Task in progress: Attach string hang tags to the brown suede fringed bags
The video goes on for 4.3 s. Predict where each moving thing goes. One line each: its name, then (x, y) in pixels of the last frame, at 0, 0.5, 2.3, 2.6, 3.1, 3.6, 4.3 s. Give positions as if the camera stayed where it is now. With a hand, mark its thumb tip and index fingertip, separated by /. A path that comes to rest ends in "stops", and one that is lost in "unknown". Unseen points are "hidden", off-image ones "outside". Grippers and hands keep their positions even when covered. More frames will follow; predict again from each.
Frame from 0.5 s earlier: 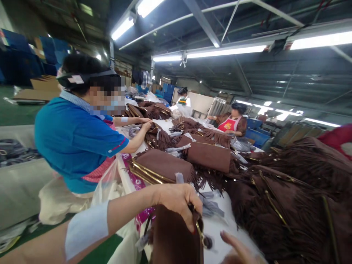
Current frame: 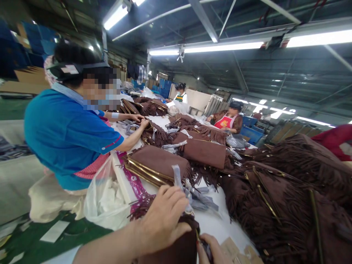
brown suede fringed bag: (169, 241) (161, 227) (267, 206) (194, 200) (188, 195) (188, 194) (189, 199)
left hand: (188, 227)/(189, 213) (183, 248)/(181, 246) (254, 207)/(238, 204) (210, 230)/(208, 232) (204, 228)/(204, 228) (202, 227)/(202, 228) outside

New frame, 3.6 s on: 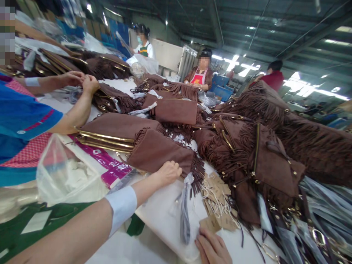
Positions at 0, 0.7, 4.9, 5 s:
brown suede fringed bag: (161, 153) (162, 155) (162, 165) (161, 165)
kraft hang tag with white string: (208, 225) (219, 226) hidden hidden
left hand: (176, 173)/(177, 174) outside/(191, 250) (174, 210)/(177, 210) (173, 208)/(174, 211)
right hand: (202, 242)/(198, 236) (214, 246)/(208, 240) (196, 210)/(193, 211) (195, 211)/(193, 211)

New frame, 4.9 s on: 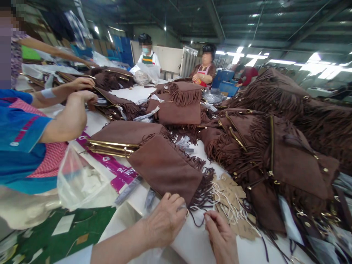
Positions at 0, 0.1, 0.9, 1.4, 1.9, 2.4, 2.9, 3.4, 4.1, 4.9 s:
brown suede fringed bag: (167, 169) (166, 169) (163, 164) (169, 178) (164, 173) stops
kraft hang tag with white string: hidden hidden hidden hidden hidden (204, 235) (203, 236) (202, 234) (202, 225) (202, 216)
left hand: (182, 217)/(185, 217) (182, 214)/(182, 217) (170, 183)/(170, 181) (176, 209)/(177, 208) (172, 224)/(175, 223) (171, 224)/(175, 220) (171, 224)/(175, 219) (172, 224)/(176, 218) (174, 224)/(177, 224) (174, 223)/(176, 225)

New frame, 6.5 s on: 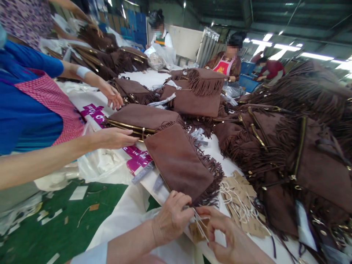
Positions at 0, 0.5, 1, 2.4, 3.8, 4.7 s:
brown suede fringed bag: (179, 161) (178, 161) (177, 163) (175, 166) stops
kraft hang tag with white string: (197, 230) (196, 232) (194, 233) (195, 215) (186, 212) (200, 202)
left hand: (191, 210)/(191, 215) (192, 211)/(192, 216) (188, 213)/(190, 219) (187, 238)/(187, 253) (182, 213)/(188, 218) (171, 227)/(175, 229)
right hand: (215, 245)/(212, 246) (215, 246)/(212, 250) (213, 243)/(211, 245) (197, 227)/(194, 223) (186, 214)/(185, 214) (204, 208)/(201, 208)

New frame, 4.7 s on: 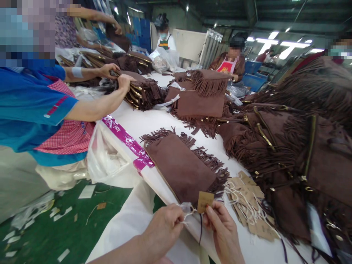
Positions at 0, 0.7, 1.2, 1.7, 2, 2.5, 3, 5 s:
brown suede fringed bag: (180, 167) (181, 166) (181, 166) (181, 166) (181, 166) (181, 166) (181, 166) (155, 122)
kraft hang tag with white string: (205, 202) (198, 208) (201, 203) (202, 202) (201, 203) (191, 204) (190, 201) hidden
left hand: (177, 225)/(181, 227) (183, 209)/(182, 202) (174, 205)/(187, 189) (187, 204)/(186, 196) (186, 197)/(184, 188) (187, 196)/(184, 179) (183, 200)/(192, 186) (150, 123)/(147, 120)
right hand: (210, 207)/(207, 207) (204, 216)/(201, 208) (205, 211)/(204, 204) (206, 209)/(204, 203) (206, 209)/(204, 203) (200, 211)/(193, 205) (193, 209)/(192, 192) (200, 136)/(200, 130)

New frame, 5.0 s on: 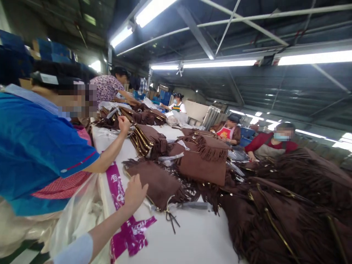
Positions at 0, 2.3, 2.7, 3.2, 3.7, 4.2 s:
brown suede fringed bag: (155, 182) (178, 197) stops
brown suede fringed bag: hidden (160, 241) (155, 242) (160, 249) stops
left hand: (150, 182)/(148, 176) (178, 218)/(177, 213) outside outside outside outside
right hand: (200, 213)/(201, 205) outside outside outside outside outside

